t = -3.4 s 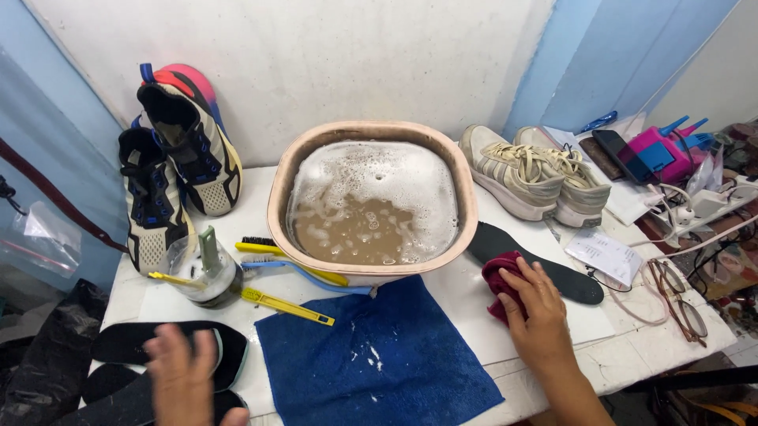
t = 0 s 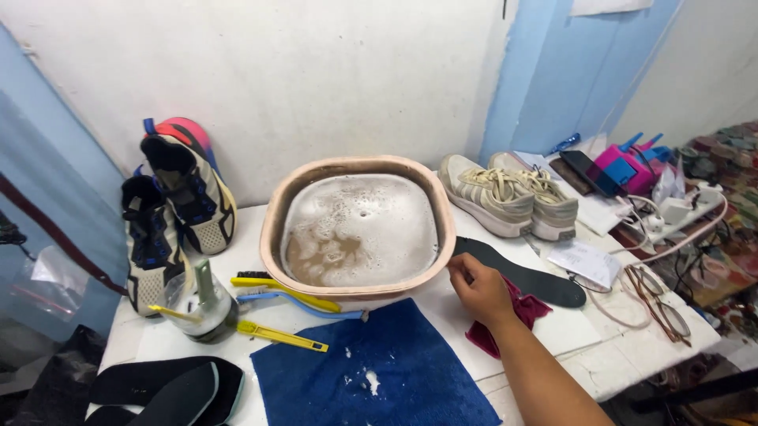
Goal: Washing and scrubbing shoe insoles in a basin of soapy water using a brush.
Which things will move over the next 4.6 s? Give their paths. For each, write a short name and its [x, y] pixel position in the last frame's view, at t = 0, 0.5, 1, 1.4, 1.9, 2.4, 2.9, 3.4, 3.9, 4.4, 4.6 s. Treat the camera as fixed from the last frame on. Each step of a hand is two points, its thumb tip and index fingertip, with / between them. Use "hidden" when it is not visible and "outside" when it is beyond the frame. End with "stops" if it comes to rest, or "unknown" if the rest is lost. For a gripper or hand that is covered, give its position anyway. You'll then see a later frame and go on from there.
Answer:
dark shoe insole: [519, 275] [495, 260] [544, 247] [472, 318] [382, 323] [371, 358] [354, 362] [357, 357] [360, 352] [350, 365] [360, 351]
right hand: [453, 272]/[449, 270] [511, 263]/[513, 247] [556, 259]/[566, 253] [476, 340]/[482, 331] [423, 293]/[423, 287] [433, 311]/[433, 309] [412, 323]/[411, 324] unknown

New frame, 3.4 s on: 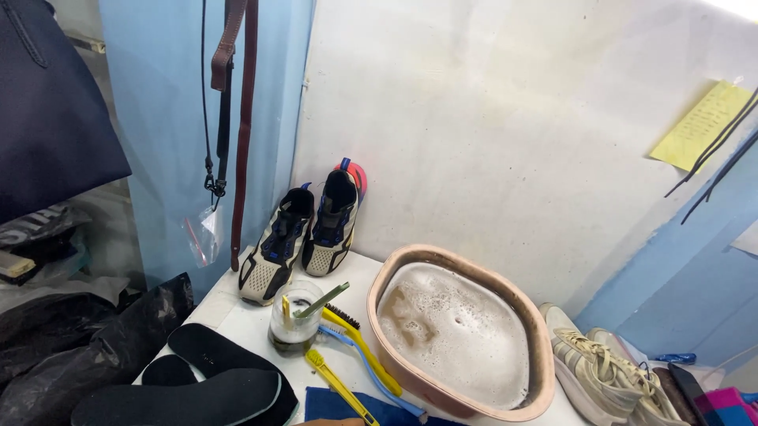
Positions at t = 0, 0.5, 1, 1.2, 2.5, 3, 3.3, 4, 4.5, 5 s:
green scrub brush: [321, 302] [321, 302] [321, 302] [321, 302] [321, 302] [307, 312] [319, 290] [358, 306] outside outside

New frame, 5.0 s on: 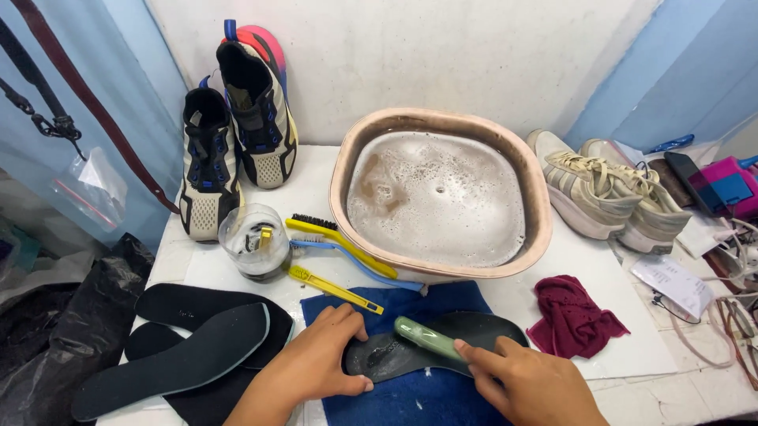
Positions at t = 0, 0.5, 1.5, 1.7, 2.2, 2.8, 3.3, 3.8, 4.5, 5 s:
green scrub brush: [438, 343] [436, 346] [433, 350] [401, 376] [419, 349] [410, 369] [459, 342] [391, 376] [391, 360] [438, 363]
left hand: [371, 391]/[364, 348] [372, 346]/[363, 342] [370, 386]/[365, 347] [381, 385]/[366, 345] [373, 390]/[366, 345] [371, 380]/[364, 344] [368, 385]/[366, 347] [371, 388]/[371, 348] [364, 384]/[365, 349] [379, 366]/[365, 344]
right hand: [478, 375]/[458, 345] [447, 303]/[424, 282] [472, 372]/[451, 348] [458, 405]/[424, 370] [461, 366]/[440, 343] [453, 384]/[431, 366] [499, 366]/[480, 346] [428, 397]/[407, 371] [439, 380]/[414, 360] [493, 391]/[459, 359]

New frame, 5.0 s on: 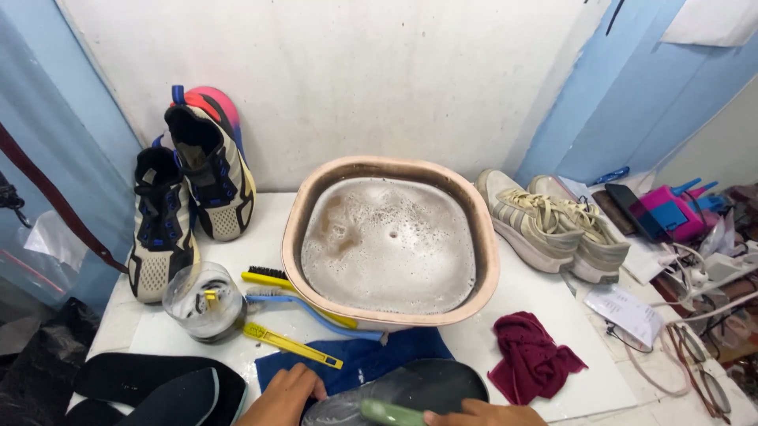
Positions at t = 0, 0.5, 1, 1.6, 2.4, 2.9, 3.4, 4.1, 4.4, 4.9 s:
green scrub brush: [403, 415] [459, 386] [448, 382] [468, 385] [443, 371] [403, 419] [461, 373] [476, 380] [480, 380] [485, 380]
left hand: [339, 425]/[326, 402] outside/[328, 405] [327, 417]/[327, 405] outside/[328, 404] outside/[327, 399] outside/[327, 404] outside/[329, 401] [347, 412]/[324, 400] [333, 388]/[317, 407] outside/[325, 399]
right hand: outside/[424, 409] [505, 413]/[483, 383] [491, 404]/[468, 379] [509, 410]/[490, 383] [475, 397]/[459, 372] outside/[425, 410] [500, 399]/[480, 372] [520, 411]/[496, 381] unknown

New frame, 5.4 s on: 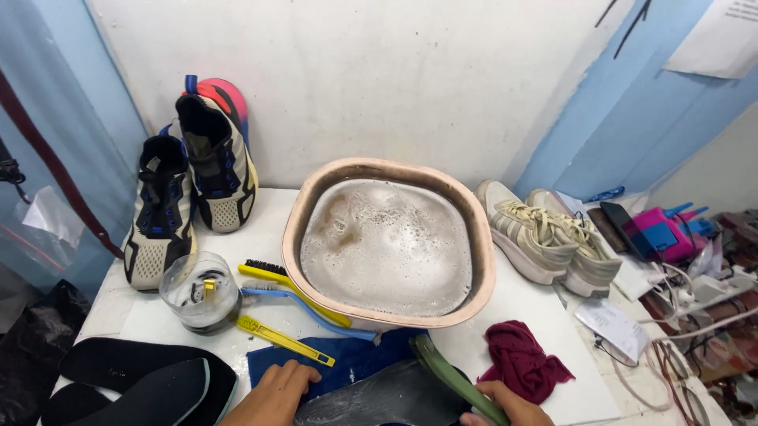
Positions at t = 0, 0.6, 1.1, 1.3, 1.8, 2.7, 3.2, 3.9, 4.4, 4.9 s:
dark shoe insole: [381, 399] [357, 397] [373, 389] [371, 393] [365, 397] [357, 397] [365, 393] [360, 400] [369, 395] [368, 404]
green scrub brush: [452, 387] [427, 382] [251, 254] [198, 256] [189, 285] [422, 401] [388, 424] [408, 399] outside [463, 400]
left hand: outside/[325, 383] outside/[302, 396] [317, 420]/[310, 395] [312, 424]/[311, 396] outside/[308, 397] outside/[329, 378] outside/[336, 384] outside/[335, 384] outside/[338, 383] outside/[335, 386]

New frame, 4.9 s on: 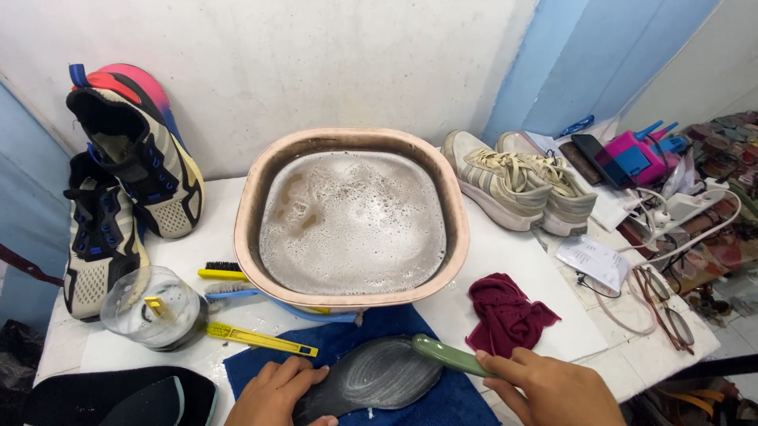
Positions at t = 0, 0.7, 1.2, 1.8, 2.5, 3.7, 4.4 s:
green scrub brush: [456, 357] [415, 393] [439, 356] [383, 372] [436, 360] [399, 381] [348, 411]
left hand: [338, 420]/[329, 367] [334, 408]/[332, 361] [336, 419]/[329, 366] [334, 413]/[329, 365] outside/[326, 348] [340, 423]/[325, 337] outside/[308, 339]
right hand: [484, 384]/[477, 358] [468, 417]/[441, 385] [462, 389]/[453, 360] [427, 398]/[412, 372] [459, 390]/[453, 361] [473, 369]/[436, 357] [398, 418]/[380, 385]

